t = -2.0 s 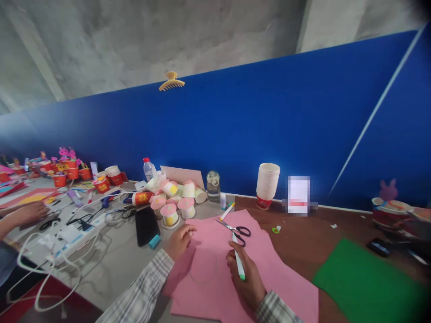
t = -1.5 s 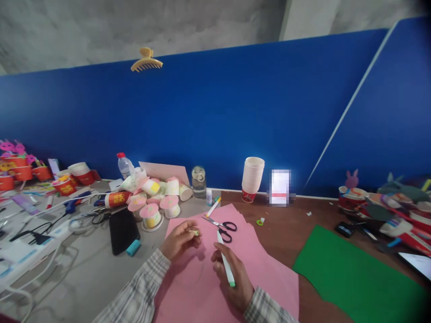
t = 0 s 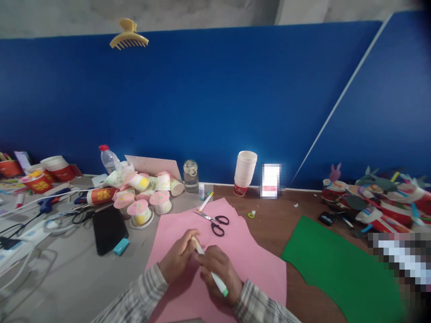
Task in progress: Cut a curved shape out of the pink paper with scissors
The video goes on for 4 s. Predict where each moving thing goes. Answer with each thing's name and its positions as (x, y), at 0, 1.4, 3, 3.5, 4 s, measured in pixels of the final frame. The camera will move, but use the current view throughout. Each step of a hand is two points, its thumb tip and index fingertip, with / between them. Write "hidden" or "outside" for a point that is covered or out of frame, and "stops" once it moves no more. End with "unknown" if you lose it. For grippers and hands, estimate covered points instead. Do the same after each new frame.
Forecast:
pink paper sheet: (199, 276) (199, 276) hidden hidden (210, 258)
black-handled scissors: (212, 221) (212, 221) (248, 209) (232, 240) (248, 223)
white marker with green end: (213, 273) (213, 204) stops
left hand: (194, 239)/(200, 235) (184, 243)/(182, 242) unknown
right hand: (204, 269)/(193, 260) (214, 212)/(211, 204) (252, 226)/(241, 203) (230, 243)/(228, 233) (244, 226)/(239, 218)

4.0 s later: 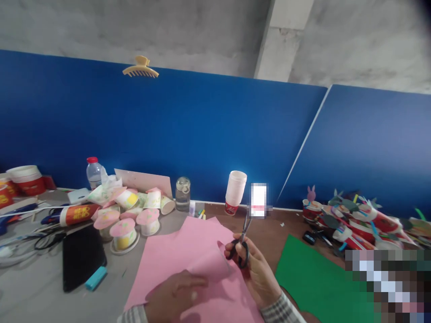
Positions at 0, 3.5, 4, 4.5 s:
pink paper sheet: (205, 283) (193, 271) (203, 295) (199, 295)
left hand: (198, 294)/(206, 283) (163, 259)/(169, 252) (196, 265)/(197, 231) (203, 241)/(197, 247)

